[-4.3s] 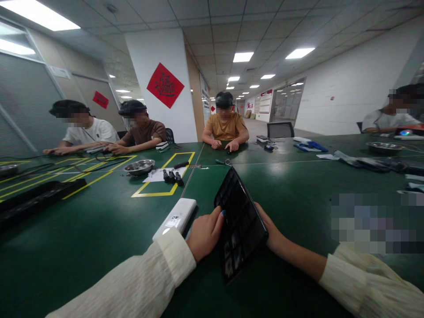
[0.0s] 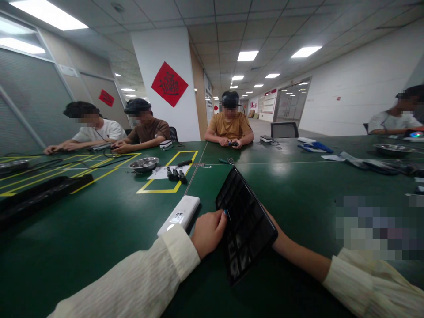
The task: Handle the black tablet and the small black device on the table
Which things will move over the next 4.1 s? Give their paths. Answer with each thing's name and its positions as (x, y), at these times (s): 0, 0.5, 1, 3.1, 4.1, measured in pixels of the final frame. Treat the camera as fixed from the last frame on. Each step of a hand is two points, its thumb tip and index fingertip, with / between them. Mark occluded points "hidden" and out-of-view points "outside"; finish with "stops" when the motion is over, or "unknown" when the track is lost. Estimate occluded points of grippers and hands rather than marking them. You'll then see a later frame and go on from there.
black glossy tablet-like panel: (245, 224) (242, 221) (242, 220) (231, 223) (227, 221)
small black device with plastic wrap: hidden hidden hidden (251, 198) (232, 204)
left hand: (226, 212)/(223, 228) (227, 212)/(224, 228) (226, 213)/(225, 211) (207, 208)/(206, 208) (204, 200)/(199, 205)

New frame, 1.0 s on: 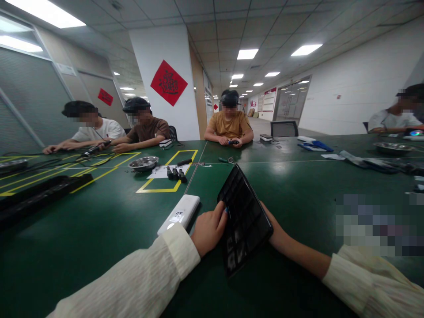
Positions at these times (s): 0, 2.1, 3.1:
black glossy tablet-like panel: (242, 219) (231, 222) (227, 220)
small black device with plastic wrap: hidden (251, 197) (231, 203)
left hand: (226, 212)/(225, 210) (207, 207)/(205, 208) (204, 199)/(199, 204)
right hand: (250, 215)/(247, 204) (244, 205)/(246, 183) (204, 260)/(196, 237)

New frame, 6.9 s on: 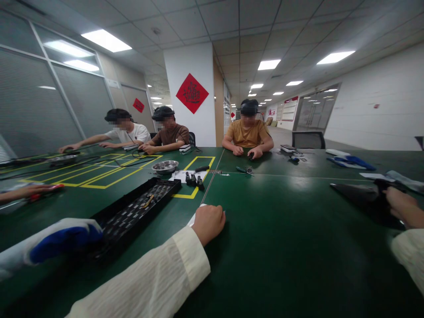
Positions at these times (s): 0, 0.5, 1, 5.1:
black glossy tablet-like panel: hidden hidden (369, 204) (352, 187)
small black device with plastic wrap: hidden hidden (370, 178) (233, 267)

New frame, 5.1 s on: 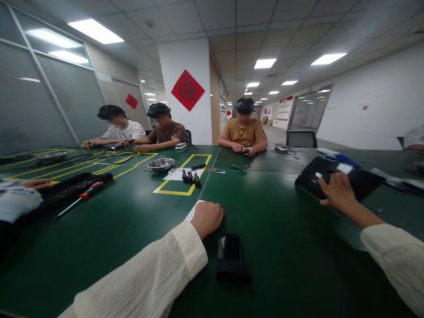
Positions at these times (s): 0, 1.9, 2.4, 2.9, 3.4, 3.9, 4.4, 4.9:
black glossy tablet-like panel: (338, 183) (282, 249) stops
small black device with plastic wrap: (231, 258) (231, 258) (231, 258) (231, 258) (231, 258) (227, 252) (253, 231) (277, 209)

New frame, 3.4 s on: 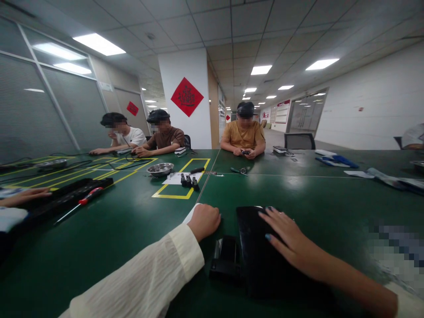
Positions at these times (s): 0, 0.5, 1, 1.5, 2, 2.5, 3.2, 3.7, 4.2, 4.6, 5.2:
small black device with plastic wrap: (225, 259) (224, 254) (250, 232) (274, 210) (269, 213) (279, 212) stops
right hand: (269, 238)/(261, 216) (241, 285)/(220, 264) (259, 216)/(250, 207) (280, 196)/(274, 187) (279, 202)/(273, 192) (283, 200)/(278, 188) (283, 205)/(278, 194) (283, 207)/(278, 193) (278, 212)/(271, 190) (270, 217)/(266, 201) (274, 217)/(269, 205)

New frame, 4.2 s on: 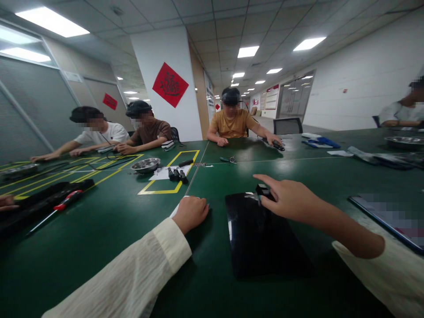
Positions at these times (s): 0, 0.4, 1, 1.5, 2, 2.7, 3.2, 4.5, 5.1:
left hand: (208, 206)/(201, 210) (208, 205)/(201, 210) (208, 206)/(201, 210) (208, 205)/(201, 210) (208, 205)/(201, 211) (208, 206)/(201, 210) (208, 205)/(201, 210) (218, 207)/(211, 212) (234, 224)/(236, 257)
right hand: (261, 198)/(255, 177) (254, 203)/(251, 188) (257, 203)/(254, 192) (259, 209)/(253, 195) (258, 202)/(253, 189) (257, 199)/(253, 189) (260, 202)/(252, 191) (276, 199)/(283, 208) (240, 234)/(247, 235)

